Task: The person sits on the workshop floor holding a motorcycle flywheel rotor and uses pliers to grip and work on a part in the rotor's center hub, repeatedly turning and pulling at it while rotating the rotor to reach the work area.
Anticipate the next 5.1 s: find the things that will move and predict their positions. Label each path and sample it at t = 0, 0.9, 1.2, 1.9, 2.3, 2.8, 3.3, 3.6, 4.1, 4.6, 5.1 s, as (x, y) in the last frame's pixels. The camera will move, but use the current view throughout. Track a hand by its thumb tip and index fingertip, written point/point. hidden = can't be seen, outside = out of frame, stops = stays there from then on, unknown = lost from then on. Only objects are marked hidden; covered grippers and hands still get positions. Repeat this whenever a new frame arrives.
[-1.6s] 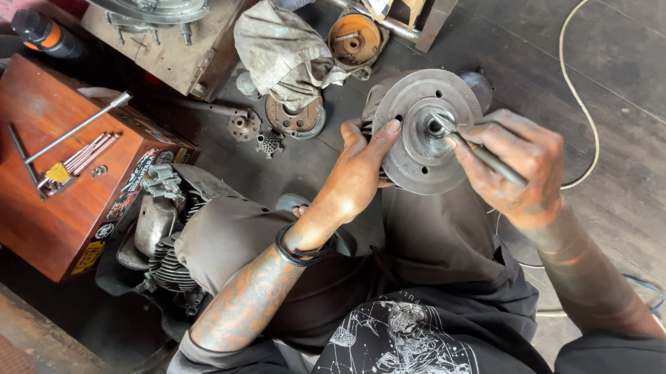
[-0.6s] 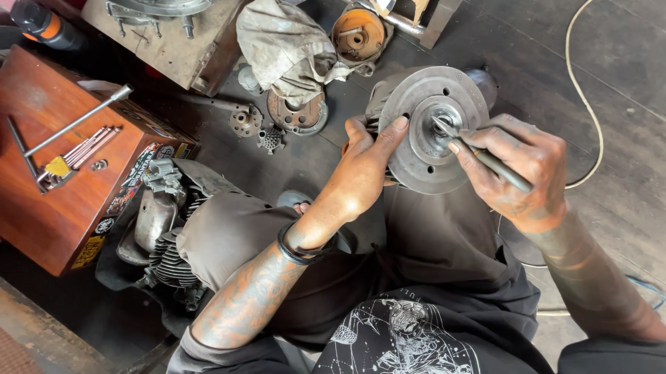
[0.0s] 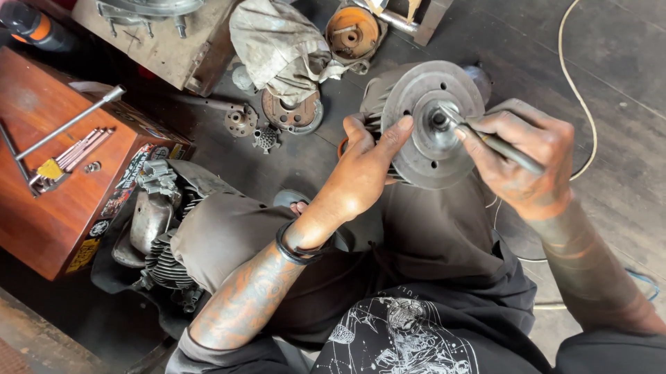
round finned metal rotor: (433, 125) (431, 140) (435, 141) (431, 158) (432, 152) (431, 149) stops
grey-handled pliers: (485, 138) (478, 154) (478, 153) (477, 171) (476, 163) (469, 160) (470, 154) (467, 155) (469, 157) (463, 164) (471, 152)
left hand: (403, 127)/(376, 138) (390, 160)/(384, 157) (416, 182)/(383, 159) (396, 130)/(393, 103) (389, 139)/(382, 116) (389, 136)/(386, 116) (386, 130)/(388, 113) (386, 128)/(385, 111) (389, 127)/(386, 109) stops
right hand: (458, 130)/(470, 135) (453, 141)/(463, 138) (456, 143)/(467, 141) (454, 162)/(464, 156) (449, 153)/(461, 150) (444, 154)/(456, 153) (442, 147)/(455, 151) (440, 148)/(451, 151) (444, 147)/(457, 149) (440, 151)/(453, 152) (442, 142)/(457, 148)

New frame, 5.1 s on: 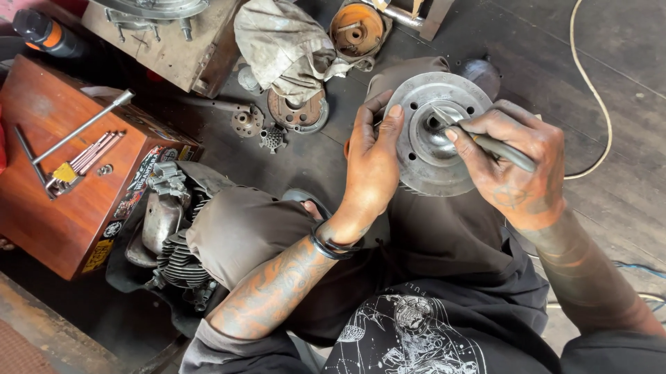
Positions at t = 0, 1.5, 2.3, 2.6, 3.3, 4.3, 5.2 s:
grey-handled pliers: (480, 139) (476, 139) (481, 146) (507, 146) (490, 159) (485, 151) (484, 154)
right hand: (451, 130)/(466, 135) (451, 131)/(460, 132) (455, 141)/(466, 139) (470, 146)/(482, 139) (468, 144)/(477, 139) (464, 143)/(473, 143) (459, 144)/(465, 145)

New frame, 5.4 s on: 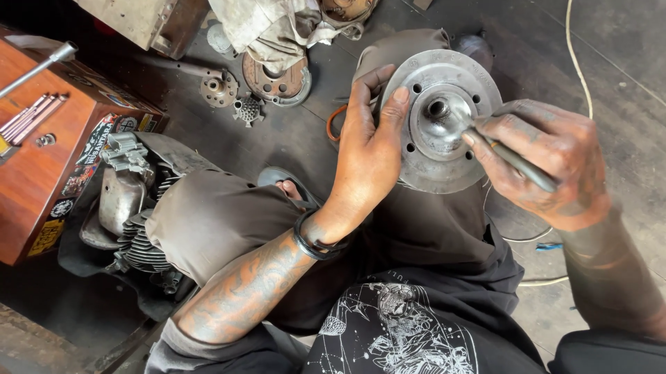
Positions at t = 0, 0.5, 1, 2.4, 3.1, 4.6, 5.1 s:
round finned metal rotor: (441, 121) (443, 123) (446, 129) (447, 132) (459, 131) stops
grey-handled pliers: (496, 148) (500, 145) (508, 150) (509, 146) (502, 162) stops
left hand: (401, 100)/(395, 75) (404, 102)/(397, 75) (411, 105)/(400, 78) (415, 122)/(399, 84) (424, 130)/(405, 85) (425, 126)/(401, 84) (429, 125)/(403, 81)
right hand: (468, 130)/(480, 136) (473, 136)/(484, 140) (479, 136)/(494, 139) (486, 141)/(502, 122) (467, 152)/(486, 148) (464, 141)/(486, 146) (463, 144)/(492, 147)

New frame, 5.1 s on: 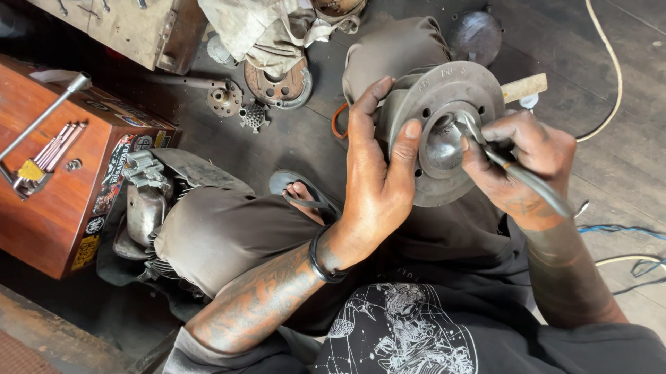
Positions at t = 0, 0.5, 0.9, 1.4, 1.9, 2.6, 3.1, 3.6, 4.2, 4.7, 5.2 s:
left hand: (414, 131)/(385, 85) (419, 133)/(390, 87) (422, 128)/(402, 85) (424, 126)/(402, 84) (425, 124)/(403, 83) (426, 125)/(406, 83) (427, 124)/(408, 82) (428, 124)/(410, 83) (426, 122)/(407, 80) stops

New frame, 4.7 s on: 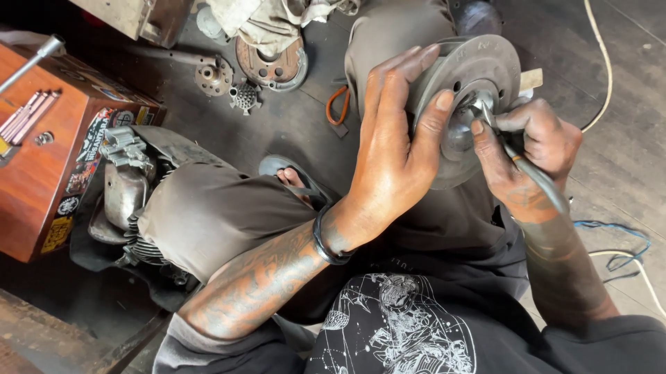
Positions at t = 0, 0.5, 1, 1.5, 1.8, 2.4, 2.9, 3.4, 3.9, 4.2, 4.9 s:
round finned metal rotor: (465, 110) (465, 110) (469, 110) (471, 109) (471, 108) (470, 117) (467, 124) stops
grey-handled pliers: (511, 152) (513, 143) (506, 145) (506, 146) (514, 143) (534, 136) (526, 145) (533, 134) (523, 137) stops
left hand: (448, 99)/(432, 52) (446, 99)/(430, 53) (448, 99)/(432, 53) (448, 97)/(431, 51) (448, 96)/(431, 52) (452, 98)/(439, 52) (453, 103)/(447, 54) stops
right hand: (477, 120)/(506, 133) (476, 119)/(502, 129) (477, 112)/(502, 124) (475, 116)/(499, 125) (479, 115)/(505, 121) (497, 138)/(500, 123) (529, 143)/(499, 132) (516, 133)/(511, 134) (514, 145)/(491, 136) (515, 132)/(499, 131) (516, 140)/(501, 136)

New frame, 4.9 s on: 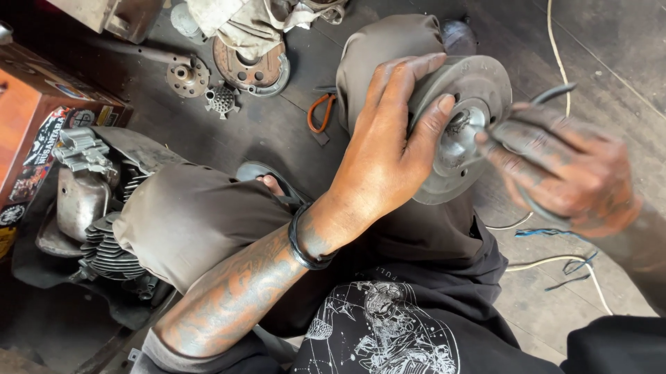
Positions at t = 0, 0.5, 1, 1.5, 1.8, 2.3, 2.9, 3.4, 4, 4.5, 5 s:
round finned metal rotor: (458, 128) (465, 130) (465, 130) (465, 135) (463, 132) (464, 134) (465, 134) (467, 139) (469, 136) (471, 133) (471, 139)
grey-handled pliers: (510, 145) (509, 150) (519, 146) (507, 157) (513, 152) (511, 158) (519, 154) (512, 166) (523, 159) (588, 140) (556, 154)
left hand: (449, 107)/(443, 60) (453, 109)/(446, 61) (453, 111)/(447, 64) (456, 114)/(451, 67) (456, 113)/(450, 65) (457, 116)/(453, 68) (459, 116)/(455, 68) (460, 116)/(455, 70) (459, 118)/(460, 71) (454, 125)/(459, 75) (451, 130)/(455, 77)
right hand: (499, 148)/(485, 144) (496, 149)/(483, 145) (498, 143)/(487, 141) (493, 150)/(481, 147) (501, 150)/(485, 144) (497, 158)/(479, 144) (499, 147)/(485, 145) (497, 152)/(486, 147) (510, 164)/(498, 146) (579, 135)/(597, 122) (538, 150)/(546, 136)

